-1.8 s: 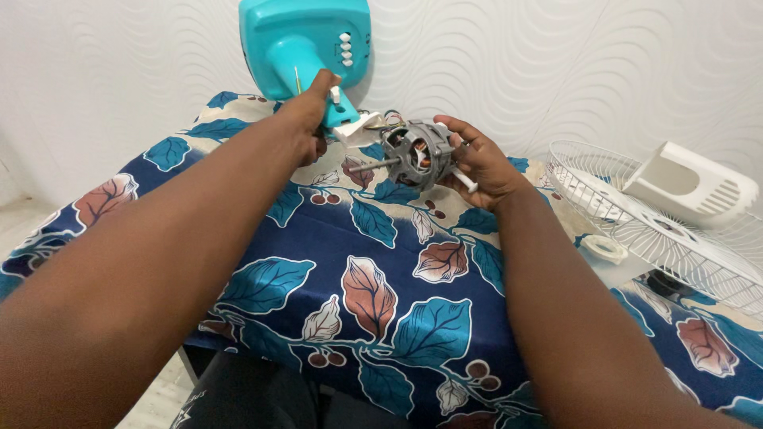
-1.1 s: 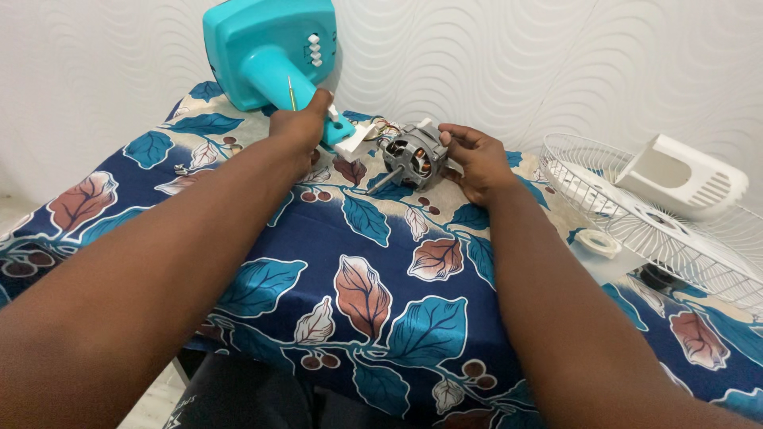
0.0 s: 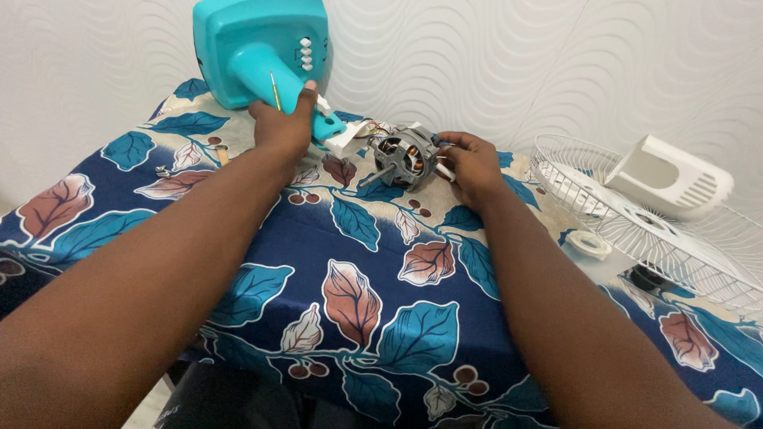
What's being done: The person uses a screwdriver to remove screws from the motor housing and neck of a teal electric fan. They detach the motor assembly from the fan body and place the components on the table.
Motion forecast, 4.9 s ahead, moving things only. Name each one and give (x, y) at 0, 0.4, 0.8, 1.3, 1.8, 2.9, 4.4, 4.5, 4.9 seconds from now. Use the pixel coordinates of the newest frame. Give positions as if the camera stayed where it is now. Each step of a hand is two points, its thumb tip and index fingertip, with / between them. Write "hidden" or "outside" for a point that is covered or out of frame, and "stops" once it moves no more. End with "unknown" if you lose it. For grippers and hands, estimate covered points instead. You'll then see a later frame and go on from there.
green-handled screwdriver: (277, 94) (269, 106) (265, 103) stops
left hand: (313, 87)/(262, 101) (308, 96)/(294, 115) (298, 83)/(296, 109) (305, 95)/(300, 112) stops
right hand: (443, 148)/(435, 140) (439, 134)/(437, 133) (371, 118)/(378, 108) (332, 102)/(322, 96) (332, 112)/(322, 85) (325, 103)/(322, 91) (341, 107)/(329, 81) (347, 106)/(332, 80) (340, 102)/(335, 77)

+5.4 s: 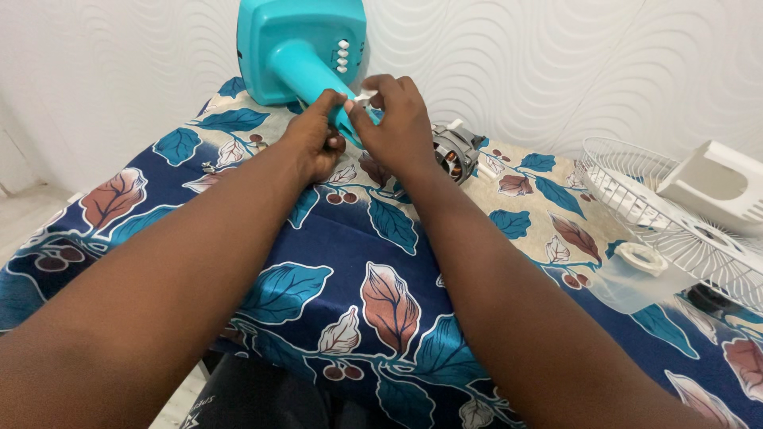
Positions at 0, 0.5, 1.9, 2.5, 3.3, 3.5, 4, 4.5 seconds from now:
green-handled screwdriver: (300, 105) (300, 105) (300, 104) (300, 105) (289, 102) (277, 83) (327, 91) (340, 106)
white wing knob bolt: (364, 99) (365, 99) (369, 101) (365, 99) (368, 92) (364, 94) (357, 105) (311, 116)
left hand: (342, 94)/(337, 109) (342, 94)/(334, 110) (343, 95)/(336, 109) (343, 96)/(337, 111) (333, 95)/(320, 106) (315, 83)/(303, 85) (359, 112)/(358, 101) (361, 119)/(350, 107)
right hand: (355, 109)/(368, 83) (386, 105)/(371, 80) (381, 105)/(368, 84) (352, 110)/(366, 85) (365, 97)/(372, 83) (365, 95)/(371, 83) (366, 95)/(372, 84) (361, 108)/(345, 68)

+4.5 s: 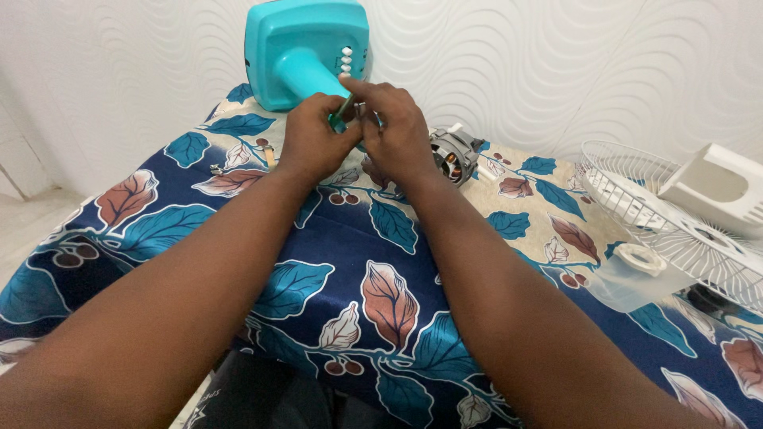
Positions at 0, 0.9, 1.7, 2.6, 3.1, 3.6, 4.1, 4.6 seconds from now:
teal fan base with neck: (306, 64) (306, 64) (307, 67) (319, 47) (318, 51) (327, 47) (311, 49) (309, 49)
green-handled screwdriver: (343, 110) (380, 111) (405, 101) (415, 84) (428, 88) (430, 127) (446, 123) (437, 125)
white wing knob bolt: (314, 119) (237, 137) (234, 155) stops
left hand: (364, 122)/(353, 111) (249, 154)/(232, 152) (338, 89)/(330, 114) (366, 98)/(375, 111) (364, 97)/(372, 111) (368, 99)/(370, 102) (362, 98)/(360, 104) (364, 96)/(364, 99)
right hand: (363, 111)/(348, 73) (377, 90)/(381, 92) (383, 75)/(381, 92) (395, 75)/(400, 79) (409, 75)/(409, 90) (411, 154)/(423, 119) (411, 145)/(437, 113) (415, 97)/(409, 111)

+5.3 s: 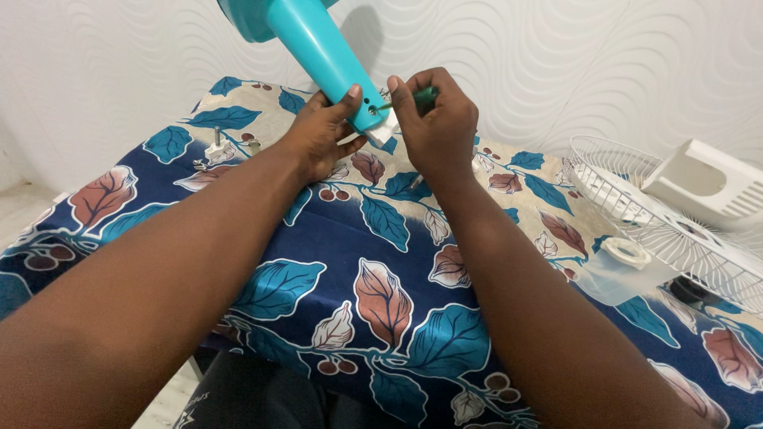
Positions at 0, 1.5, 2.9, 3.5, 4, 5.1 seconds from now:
green-handled screwdriver: (411, 99) (409, 89) (400, 82) stops
right hand: (393, 82)/(407, 94) (397, 78)/(405, 50) (404, 69)/(412, 37) (400, 73)/(409, 44) (404, 72)/(421, 45) (400, 71)/(410, 45)

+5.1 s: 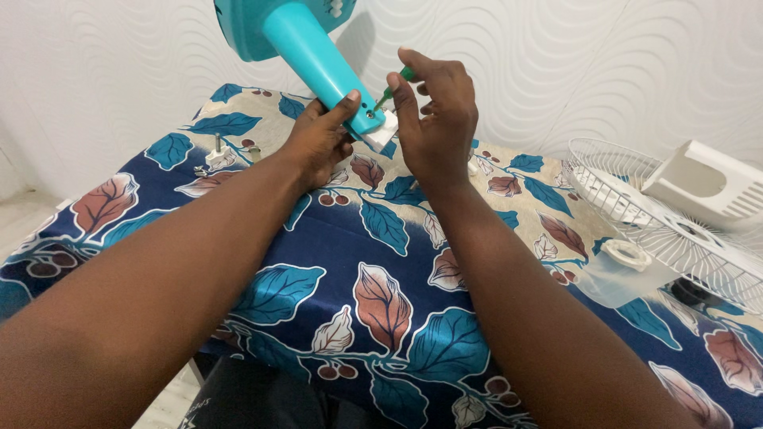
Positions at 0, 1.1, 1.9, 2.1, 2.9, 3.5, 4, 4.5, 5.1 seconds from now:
teal fan base with neck: (299, 39) (295, 40) (294, 42) (295, 41) (295, 41) (295, 42) (293, 43) (294, 52) (300, 63)
green-handled screwdriver: (395, 86) (397, 85) (394, 86) (395, 88) (396, 87) (398, 87) (396, 92) (397, 97) (401, 102)
right hand: (394, 80)/(403, 55) (399, 82)/(409, 48) (396, 84)/(405, 50) (396, 82)/(405, 52) (395, 85)/(404, 52) (399, 91)/(406, 51) (393, 86)/(404, 52) (384, 97)/(392, 94) (394, 99)/(395, 103)

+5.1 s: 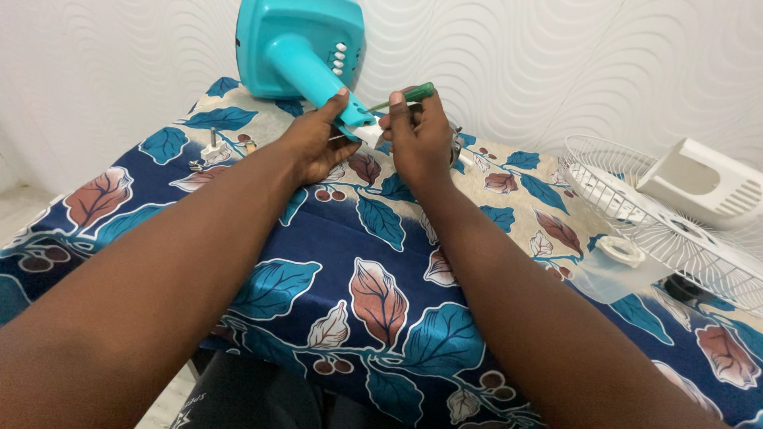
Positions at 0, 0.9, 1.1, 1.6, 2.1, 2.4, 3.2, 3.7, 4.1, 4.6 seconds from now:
teal fan base with neck: (300, 57) (302, 43) (301, 42) (302, 42) (301, 42) (301, 42) (303, 56) (297, 60) stops
green-handled screwdriver: (403, 98) (400, 91) (403, 88) (400, 86) (402, 83) (399, 83) (406, 96) (404, 102) stops
left hand: (344, 90)/(355, 110) (349, 91)/(356, 103) (350, 92)/(356, 101) (349, 91)/(353, 100) (350, 91)/(355, 100) (348, 92)/(355, 101) (345, 93)/(354, 111) (324, 96)/(334, 119) (337, 161)/(326, 152) (316, 162)/(289, 144)
right hand: (396, 95)/(396, 100) (389, 97)/(411, 49) (394, 88)/(416, 44) (397, 90)/(408, 49) (397, 86)/(415, 48) (395, 85)/(409, 48) (405, 92)/(424, 71) (400, 98)/(417, 79) stops

